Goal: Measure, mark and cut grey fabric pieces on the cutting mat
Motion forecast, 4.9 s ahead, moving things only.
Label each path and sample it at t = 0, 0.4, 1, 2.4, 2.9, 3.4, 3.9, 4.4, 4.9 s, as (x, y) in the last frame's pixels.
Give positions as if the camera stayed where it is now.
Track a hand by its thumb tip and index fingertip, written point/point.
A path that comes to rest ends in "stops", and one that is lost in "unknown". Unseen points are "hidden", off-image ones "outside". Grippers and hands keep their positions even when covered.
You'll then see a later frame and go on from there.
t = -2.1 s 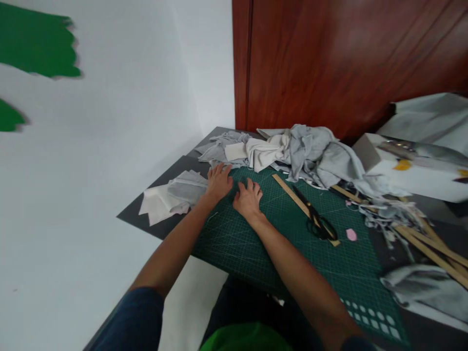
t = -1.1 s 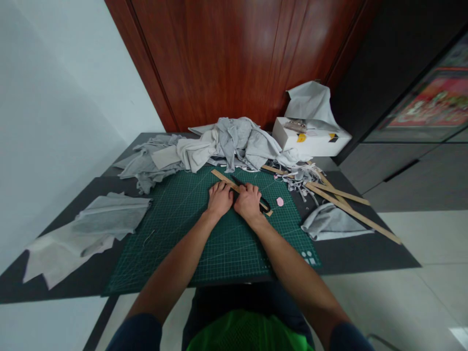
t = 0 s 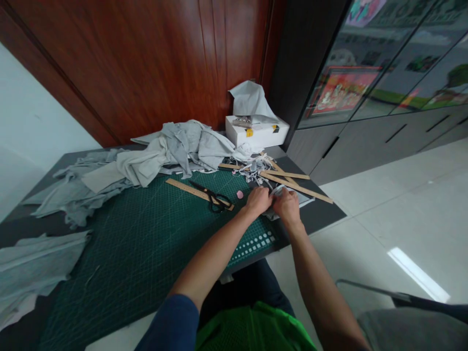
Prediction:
grey rectangular fabric piece: (288, 198) (284, 201) (244, 184) (175, 203) (179, 206) (187, 207) (185, 206) (183, 202) (181, 206)
wooden ruler: (199, 193) (199, 193) (199, 193) hidden (220, 189) (233, 196) stops
black scissors: (213, 197) (213, 197) (213, 197) (204, 191) (216, 196) (232, 203) stops
left hand: (272, 196)/(270, 197) (276, 196)/(278, 195) (239, 181)/(238, 177) (145, 202)/(159, 191) (152, 203)/(168, 193) (162, 208)/(168, 202) (174, 209)/(176, 195) (189, 210)/(189, 201) (175, 217)/(174, 207)
right hand: (278, 198)/(280, 191) (286, 198)/(283, 199) (245, 186)/(241, 180) (209, 199)/(213, 192) (225, 196)/(227, 185) (211, 203)/(208, 190) (198, 206)/(188, 194) (195, 207)/(197, 195) (203, 204)/(206, 192)

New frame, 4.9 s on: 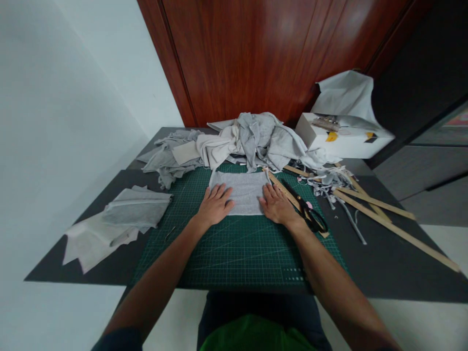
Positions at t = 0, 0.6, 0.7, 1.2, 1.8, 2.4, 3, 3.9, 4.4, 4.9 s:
grey rectangular fabric piece: (239, 193) (248, 206) (247, 206) (247, 206) (247, 206) (246, 206) (250, 205) (251, 209) (254, 213) (254, 213)
black scissors: (307, 212) (307, 212) (307, 212) (307, 212) (307, 212) (315, 208) (312, 206) (308, 185) (260, 205) (263, 202)
left hand: (234, 203)/(234, 192) (218, 216)/(222, 203) (213, 216)/(217, 204) (200, 214)/(208, 203) (197, 216)/(206, 203) (201, 216)/(208, 204) (214, 216)/(222, 205) (215, 222)/(222, 213) (241, 197)/(247, 203) (246, 204)/(250, 203)
right hand: (261, 199)/(264, 187) (280, 219)/(279, 204) (281, 220)/(281, 205) (292, 220)/(283, 205) (292, 220)/(282, 206) (305, 210)/(297, 205) (308, 211)/(311, 205) (309, 193)/(312, 188) (253, 197)/(254, 197) (259, 203)/(260, 199)

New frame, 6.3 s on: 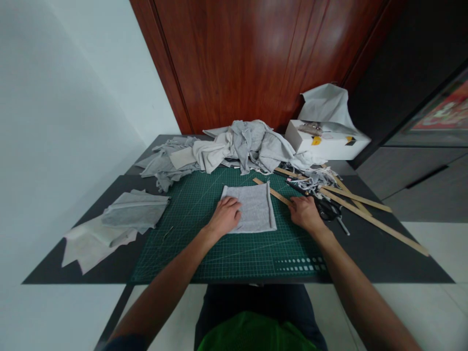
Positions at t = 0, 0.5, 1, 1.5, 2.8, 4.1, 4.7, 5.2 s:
wooden ruler: (286, 201) (290, 201) (239, 213) (228, 211) hidden (266, 205) (268, 210) (271, 207)
left hand: (239, 212)/(244, 210) (242, 215)/(239, 203) (236, 208)/(236, 196) (233, 215)/(233, 201) unknown
right hand: (290, 207)/(289, 203) (287, 202)/(288, 206) (249, 202)/(248, 206) (259, 208)/(257, 197) (261, 209)/(258, 198) (306, 192)/(305, 189) (252, 210)/(248, 207) (263, 207)/(256, 202)

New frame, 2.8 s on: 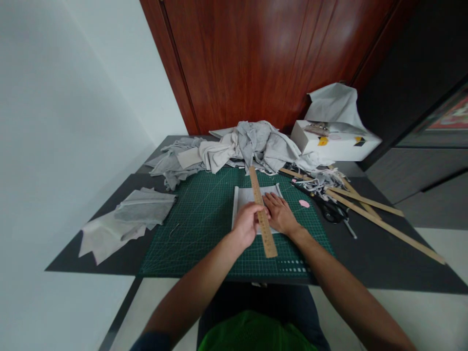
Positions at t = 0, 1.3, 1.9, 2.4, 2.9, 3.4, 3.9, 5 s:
grey rectangular fabric piece: (254, 207) (254, 207) (254, 207) (251, 208) (252, 196) stops
wooden ruler: hidden (270, 205) (271, 210) (275, 207) (275, 196) (278, 199) (259, 208) (262, 208)
right hand: (265, 209)/(262, 198) (311, 193)/(310, 190) (255, 209)/(252, 207) (267, 207)/(260, 202) (270, 198)/(263, 193) (273, 199)/(266, 195) (255, 212)/(247, 209) (254, 212)/(247, 208)

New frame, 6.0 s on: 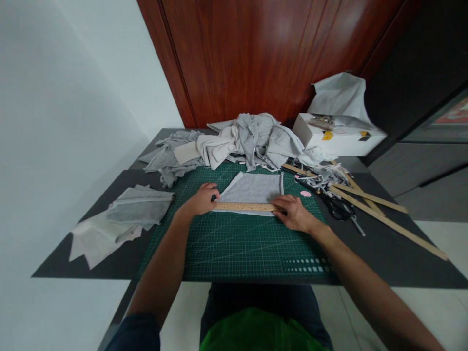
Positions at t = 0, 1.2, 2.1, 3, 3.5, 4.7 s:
left hand: (216, 201)/(220, 200) (252, 210)/(251, 209) (251, 213)/(251, 209) (249, 217)/(254, 217) (245, 208)/(254, 210) (219, 191)/(224, 182)
right hand: (274, 211)/(268, 204) (298, 212)/(294, 203) (303, 216)/(296, 208) (269, 216)/(263, 214) (270, 217)/(263, 216) (270, 217)/(264, 217)

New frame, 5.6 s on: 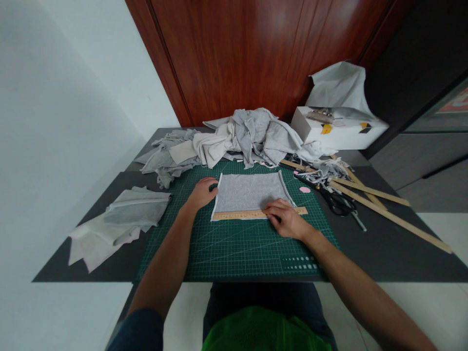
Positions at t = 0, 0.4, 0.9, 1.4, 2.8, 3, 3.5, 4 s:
left hand: (215, 188)/(220, 183) (215, 188)/(223, 187) (219, 195)/(223, 187) (226, 197)/(227, 194) (234, 219)/(229, 221) (231, 215)/(228, 221) (236, 205)/(245, 207) (243, 213)/(248, 216)

